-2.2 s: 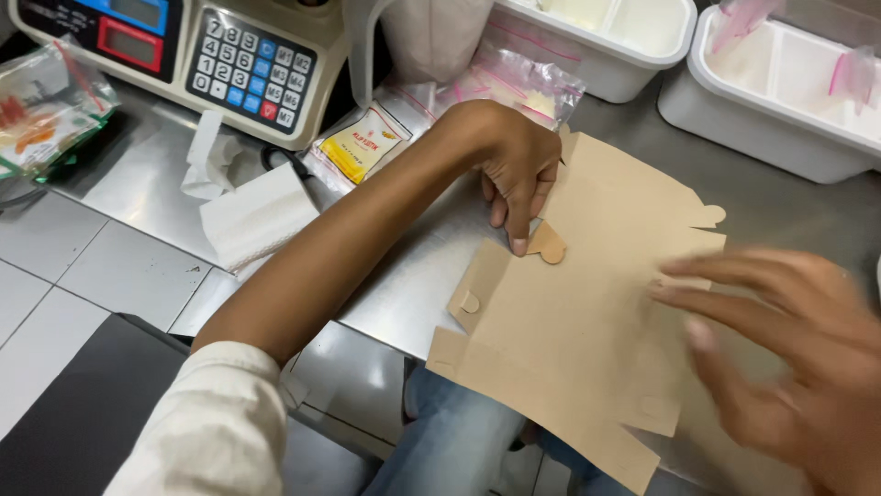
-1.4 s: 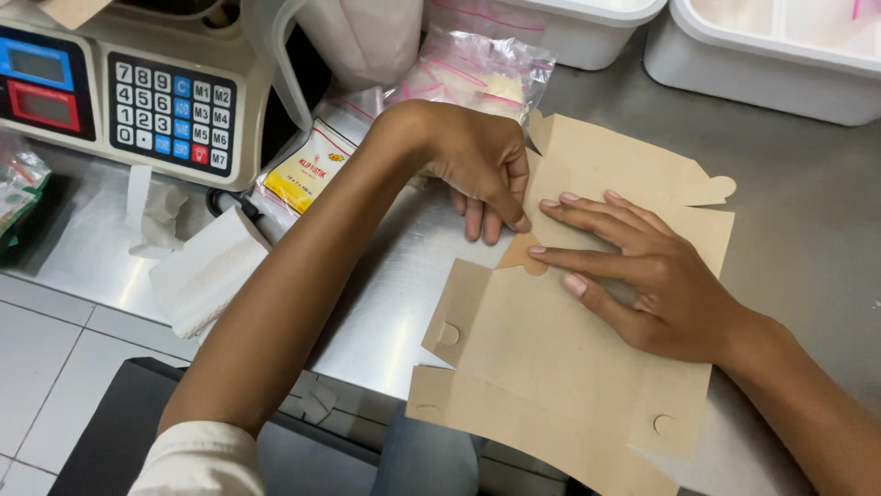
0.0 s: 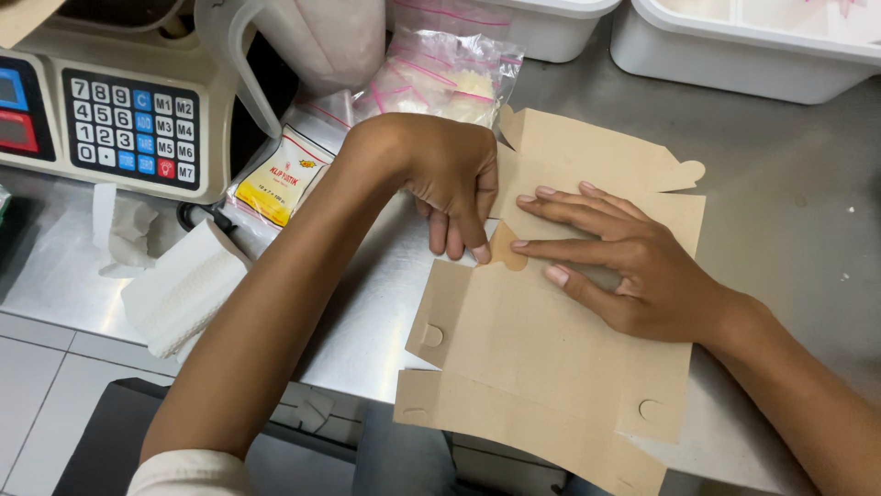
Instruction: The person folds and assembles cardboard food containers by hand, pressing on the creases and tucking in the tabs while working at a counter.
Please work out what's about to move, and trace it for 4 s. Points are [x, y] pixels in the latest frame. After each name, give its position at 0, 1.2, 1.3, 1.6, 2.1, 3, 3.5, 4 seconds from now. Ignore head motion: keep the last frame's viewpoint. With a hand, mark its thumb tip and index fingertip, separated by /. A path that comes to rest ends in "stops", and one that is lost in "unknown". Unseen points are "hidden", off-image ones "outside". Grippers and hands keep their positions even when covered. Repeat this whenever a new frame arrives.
brown cardboard box blank: [567, 292] [575, 242] [573, 241] [654, 132] [568, 195] [578, 247] [580, 248] [569, 249]
left hand: [485, 263]/[468, 247] [516, 137]/[536, 106] [522, 118]/[533, 98] [554, 78]/[561, 51] [490, 103]/[458, 74] [626, 314]/[663, 233] [625, 297]/[631, 264] [622, 268]/[610, 264]
right hand: [552, 270]/[516, 251] [730, 255]/[716, 238] [753, 236]/[732, 221] [808, 140]/[797, 160] [634, 258]/[660, 288] [661, 232]/[646, 274] [671, 230]/[694, 222] [656, 244]/[681, 247]

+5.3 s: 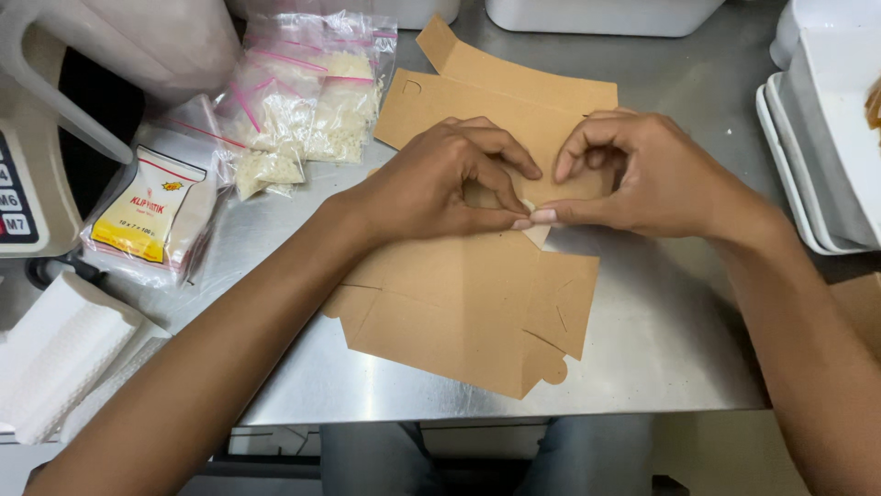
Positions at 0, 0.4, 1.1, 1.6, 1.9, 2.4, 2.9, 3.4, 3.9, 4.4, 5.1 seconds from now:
left hand: [532, 225]/[528, 225] [528, 224]/[527, 222] [529, 223]/[526, 219] [529, 223]/[524, 221] [528, 223]/[523, 219] [528, 223]/[522, 219] [528, 222]/[524, 218] [529, 225]/[523, 218] [529, 223]/[525, 218] [529, 221]/[526, 220] [486, 122]/[481, 128]
right hand: [539, 222]/[556, 183] [548, 246]/[532, 120] [551, 217]/[550, 96] [559, 195]/[556, 96] [544, 244]/[517, 121] [541, 248]/[515, 126] [542, 241]/[512, 127] [548, 243]/[512, 127] [546, 234]/[510, 130] [562, 206]/[526, 116] [521, 199]/[502, 126]

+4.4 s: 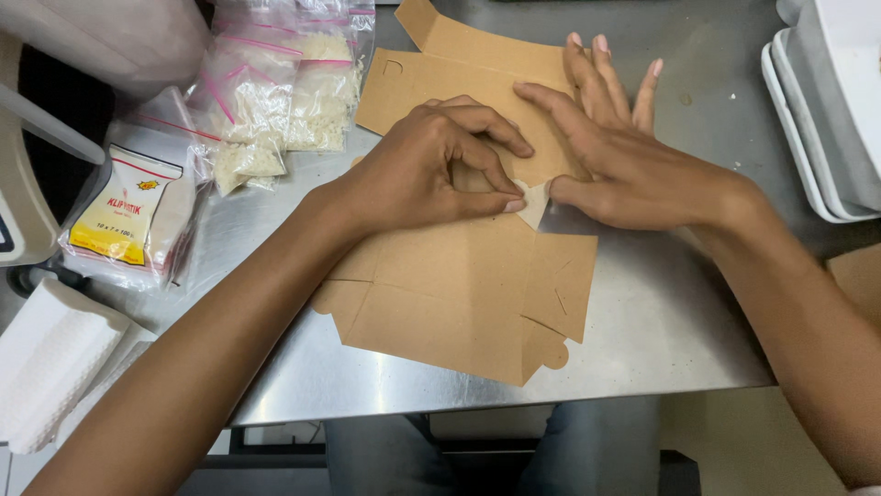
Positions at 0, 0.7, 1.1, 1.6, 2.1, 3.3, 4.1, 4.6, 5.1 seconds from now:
brown cardboard box blank: [471, 197] [471, 198] [474, 202] [487, 211] [491, 216] [524, 208] stops
left hand: [522, 204]/[519, 202] [469, 100]/[465, 107] [381, 208]/[361, 171] [377, 216]/[376, 174] [382, 244]/[356, 215] [457, 207]/[435, 173] [454, 181]/[417, 216] [455, 204]/[415, 227] [457, 229]/[416, 232]
right hand: [557, 186]/[516, 92] [513, 180]/[490, 104] [568, 94]/[522, 129] [537, 141]/[549, 198] [520, 172]/[576, 200] [499, 199]/[468, 195] [492, 217]/[460, 206] stops

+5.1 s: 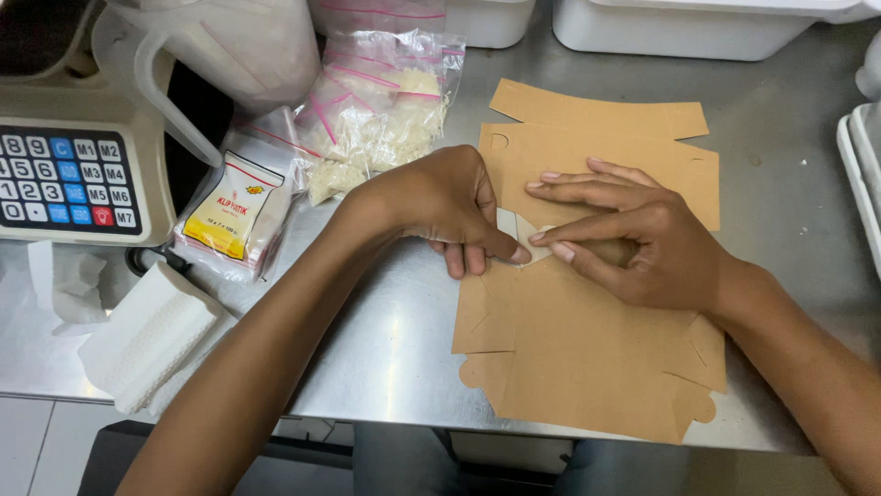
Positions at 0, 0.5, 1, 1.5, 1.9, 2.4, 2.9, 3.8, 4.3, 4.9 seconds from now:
left hand: [527, 264]/[488, 262] [526, 220]/[490, 252] [531, 242]/[494, 261] [528, 263]/[489, 272] [529, 262]/[487, 271] [523, 248]/[487, 272] [524, 241]/[487, 268] [521, 220]/[497, 253] [528, 216]/[491, 255] [519, 251]/[534, 252]
right hand: [557, 250]/[535, 242] [558, 250]/[536, 243] [557, 250]/[535, 241] [556, 249]/[536, 242] [555, 248]/[535, 242] [556, 249]/[536, 240] [555, 250]/[535, 241] [558, 249]/[537, 242] [573, 237]/[552, 221] [727, 237]/[699, 251]

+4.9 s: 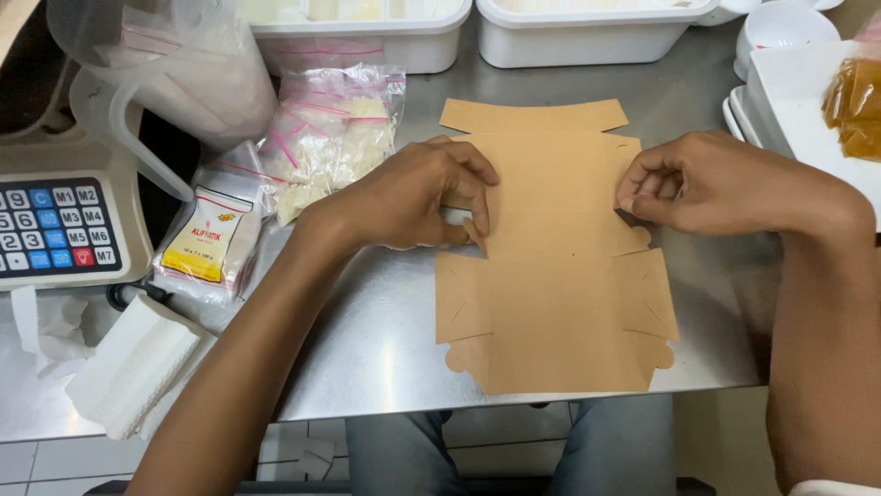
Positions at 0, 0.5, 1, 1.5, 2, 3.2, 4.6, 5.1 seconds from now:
brown cardboard box blank: [548, 241] [572, 167] [512, 158] [469, 206] [464, 211] [461, 207] [459, 223] [458, 225]
left hand: [470, 241]/[482, 239] [466, 69]/[458, 43] [410, 98]/[414, 84] [417, 144]/[424, 144] [468, 212]/[445, 202] [535, 200]/[516, 175] [538, 253]/[514, 160] [542, 253]/[530, 153]
right hand: [643, 205]/[625, 222] [654, 105]/[612, 136] [664, 96]/[658, 176] [554, 214]/[540, 186] [560, 254]/[528, 223] [568, 173]/[552, 157] [581, 170]/[596, 255] [569, 155]/[543, 205]

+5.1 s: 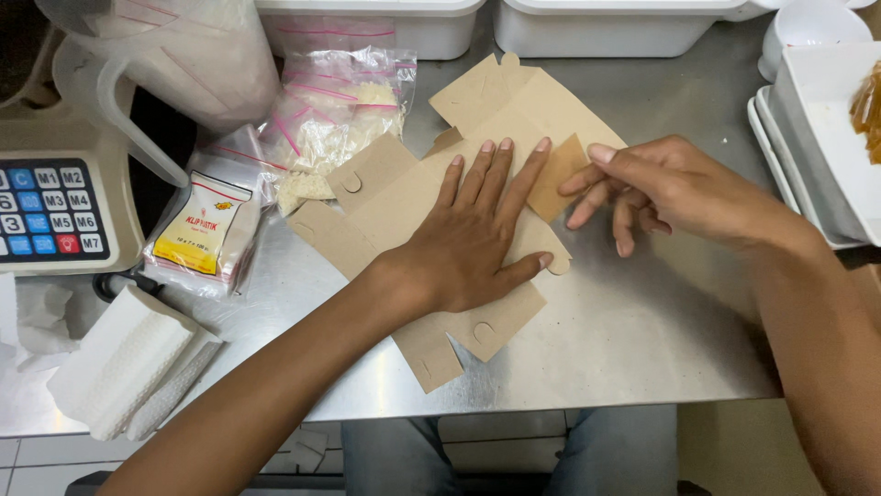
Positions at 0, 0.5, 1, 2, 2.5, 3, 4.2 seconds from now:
brown cardboard box blank: [468, 220] [462, 223] [462, 228] [461, 227] [437, 232] stops
left hand: [555, 253]/[547, 148] [555, 254]/[540, 173] [566, 237]/[551, 168] [565, 244]/[547, 154] [552, 254]/[529, 154] [552, 252]/[541, 160] [547, 255]/[538, 159]
right hand: [590, 151]/[559, 202] [600, 141]/[589, 151] [585, 158]/[586, 173] [554, 207]/[568, 222] [530, 225]/[540, 118] [541, 204]/[547, 112] [559, 166]/[543, 114]

